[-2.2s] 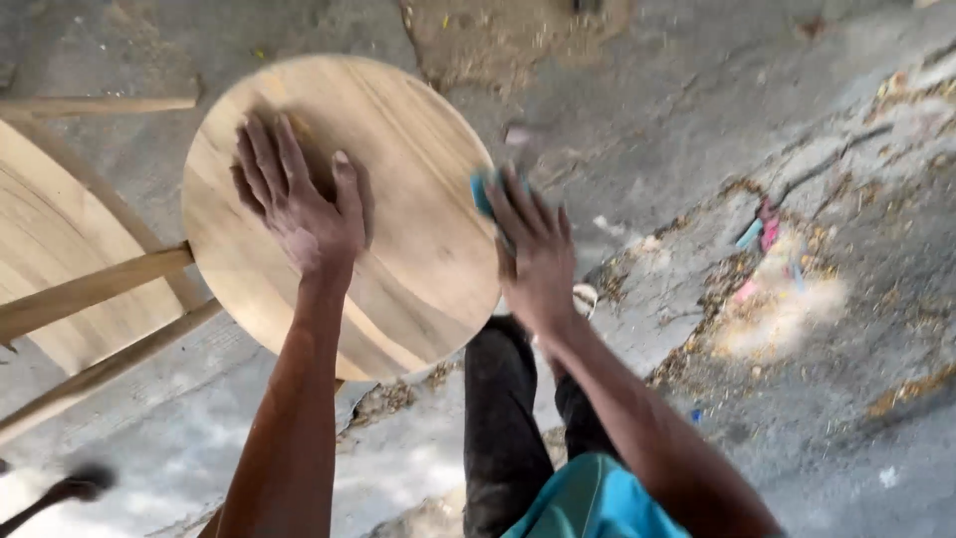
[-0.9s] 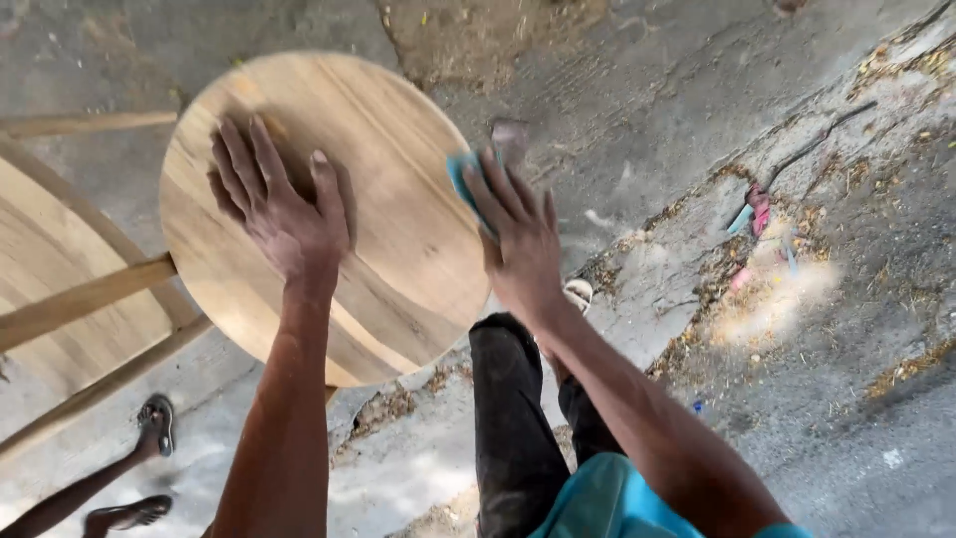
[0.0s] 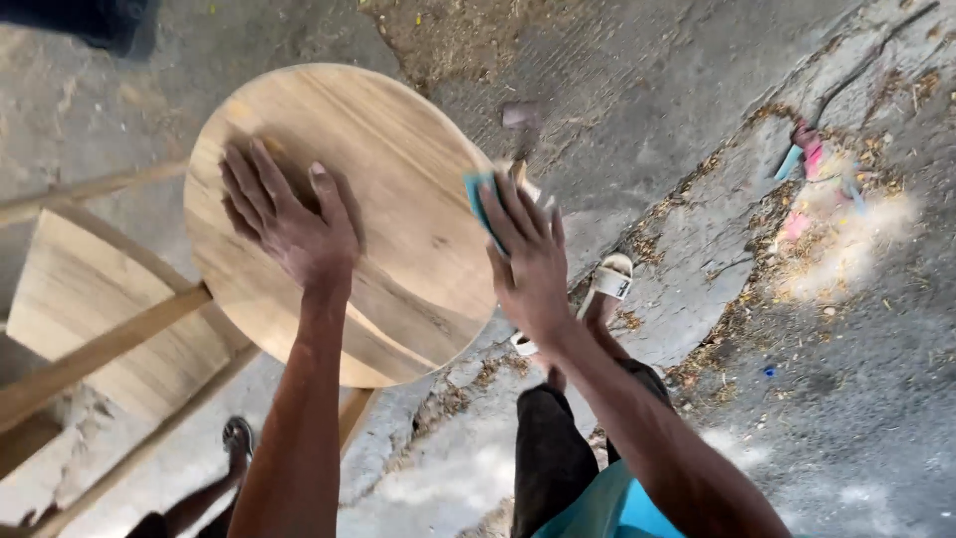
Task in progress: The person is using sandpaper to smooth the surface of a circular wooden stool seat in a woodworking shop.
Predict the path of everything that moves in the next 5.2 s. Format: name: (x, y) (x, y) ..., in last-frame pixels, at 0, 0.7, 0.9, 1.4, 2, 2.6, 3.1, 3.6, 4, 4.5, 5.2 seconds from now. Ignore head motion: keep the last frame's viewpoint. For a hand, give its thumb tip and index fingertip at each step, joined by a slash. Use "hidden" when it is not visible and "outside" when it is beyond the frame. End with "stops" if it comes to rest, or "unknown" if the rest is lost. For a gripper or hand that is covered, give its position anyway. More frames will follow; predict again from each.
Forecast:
blue sandpaper piece: (481, 202) (491, 269) (488, 239) (488, 258) (489, 279) (484, 298) (496, 266) (494, 228) (489, 200) (498, 236) (475, 190)
right hand: (489, 244)/(478, 196) (498, 294)/(488, 250) (493, 279)/(487, 236) (495, 297)/(491, 255) (487, 319)/(491, 279) (484, 330)/(486, 288) (500, 297)/(503, 251) (494, 275)/(496, 230) (495, 247)/(493, 204) (502, 265)/(497, 217) (489, 236)/(475, 181)

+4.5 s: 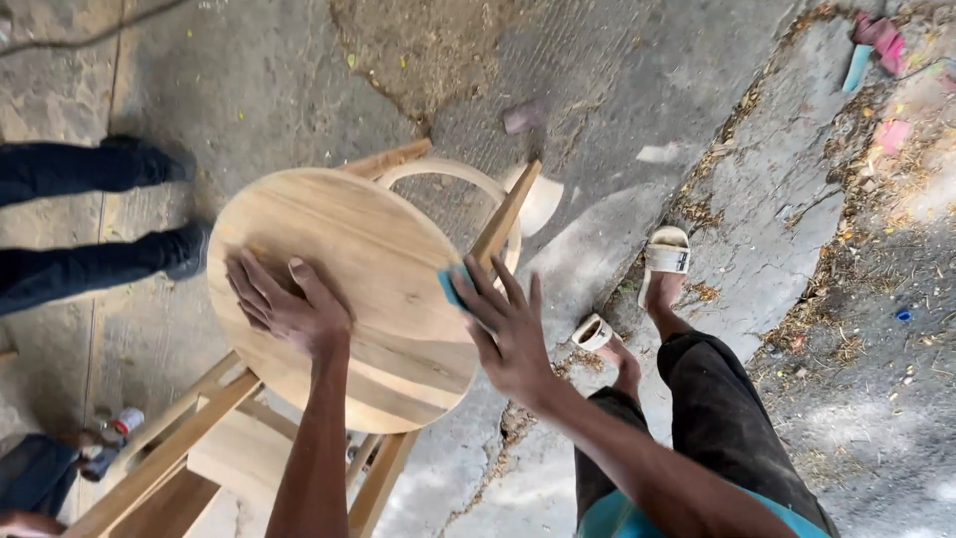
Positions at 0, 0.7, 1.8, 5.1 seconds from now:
blue sandpaper piece: (453, 287) (422, 248) (372, 213) hidden
right hand: (464, 312)/(445, 270) (450, 285)/(417, 243) (408, 247)/(380, 209) outside

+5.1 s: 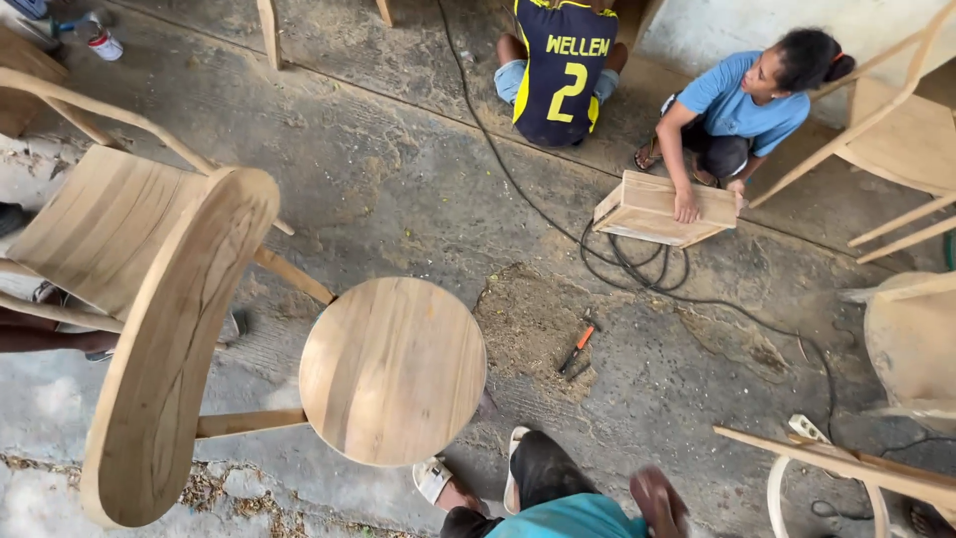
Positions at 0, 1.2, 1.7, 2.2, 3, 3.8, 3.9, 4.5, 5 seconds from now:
blue sandpaper piece: hidden hidden (350, 463) (345, 463) (301, 431) (308, 433) (308, 432) (318, 421) (312, 433)
right hand: (633, 503)/(627, 480) (398, 433)/(374, 419) (400, 429)/(379, 429) (382, 436)/(362, 432) stops

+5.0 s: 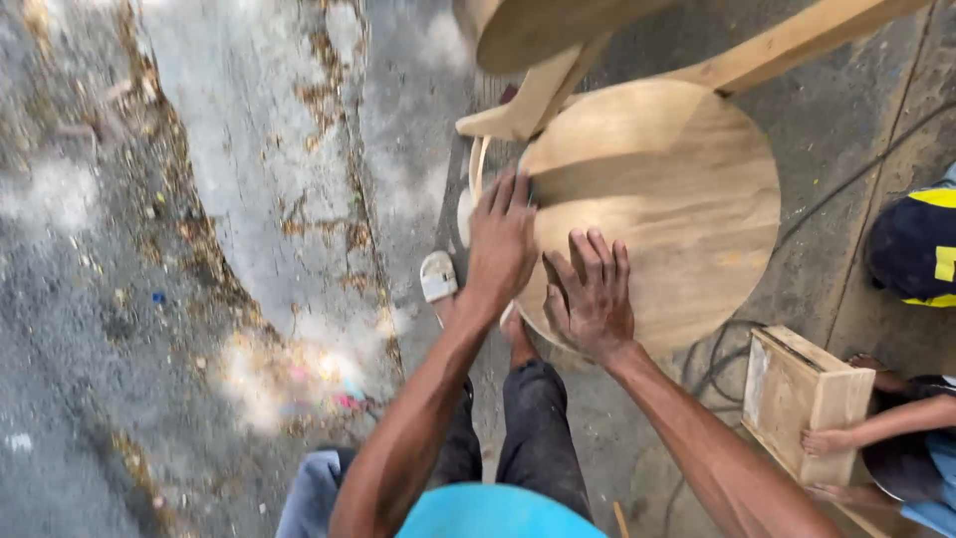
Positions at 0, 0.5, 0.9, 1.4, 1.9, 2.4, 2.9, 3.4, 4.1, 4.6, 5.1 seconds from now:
blue sandpaper piece: (523, 187) (526, 219) (525, 208) (528, 212) (519, 211) (520, 241) (516, 250) (512, 289) (521, 273) (519, 270) (522, 292)
left hand: (529, 224)/(527, 174) (533, 224)/(526, 179) (534, 231)/(526, 186) (538, 232)/(527, 192) (531, 238)/(520, 199) (531, 249)/(519, 210) (529, 271)/(511, 235) (534, 290)/(518, 258) (532, 279)/(512, 247) (533, 279)/(513, 252) (537, 305)/(516, 281)
right hand: (553, 292)/(549, 258) (553, 292)/(550, 258) (548, 297)/(548, 263) (552, 297)/(549, 262) (549, 297)/(545, 263) (552, 297)/(548, 263) (552, 292)/(554, 255) (556, 324)/(554, 272) stops

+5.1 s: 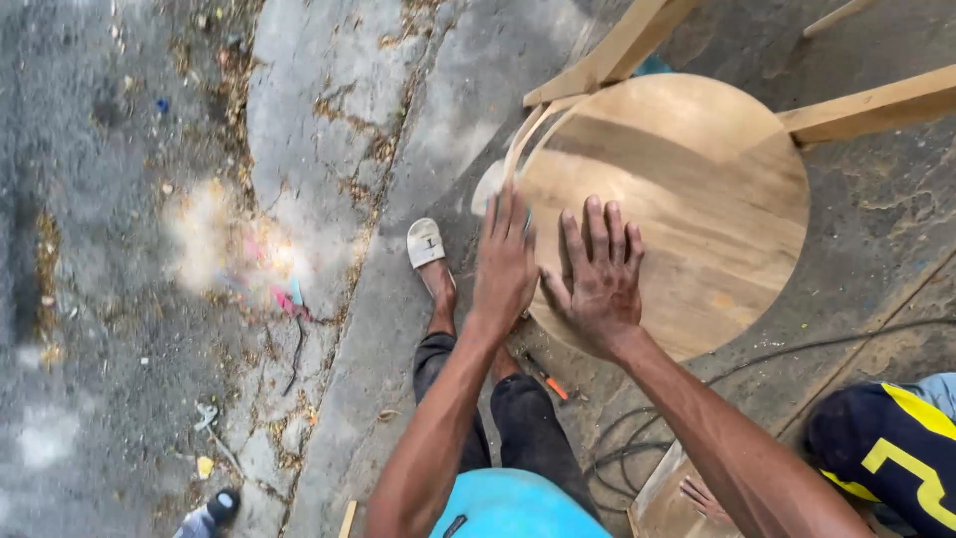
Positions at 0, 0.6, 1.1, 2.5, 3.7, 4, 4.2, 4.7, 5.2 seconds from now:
blue sandpaper piece: (521, 220) (517, 258) (521, 305) (512, 261) (532, 151) (575, 125) (561, 117) hidden hidden
left hand: (528, 241)/(522, 206) (531, 272)/(513, 239) (527, 310)/(514, 268) (530, 274)/(512, 237) (557, 177)/(558, 123) (574, 158)/(580, 108) (560, 151)/(564, 106) (546, 135)/(560, 152) (525, 151)/(534, 194)

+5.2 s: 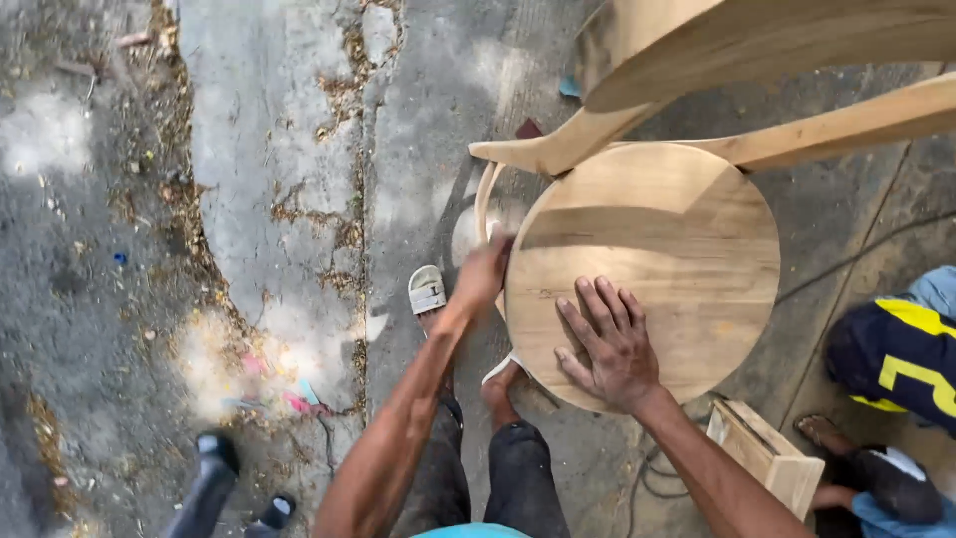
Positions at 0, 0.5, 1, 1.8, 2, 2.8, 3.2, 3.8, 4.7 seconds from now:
left hand: (504, 242)/(523, 274) (504, 265)/(524, 261) (499, 230)/(541, 240) (522, 197)/(551, 214) (499, 251)/(544, 279) (514, 228)/(543, 223) (521, 200)/(557, 209) (513, 234)/(547, 251) (495, 264)/(528, 263)

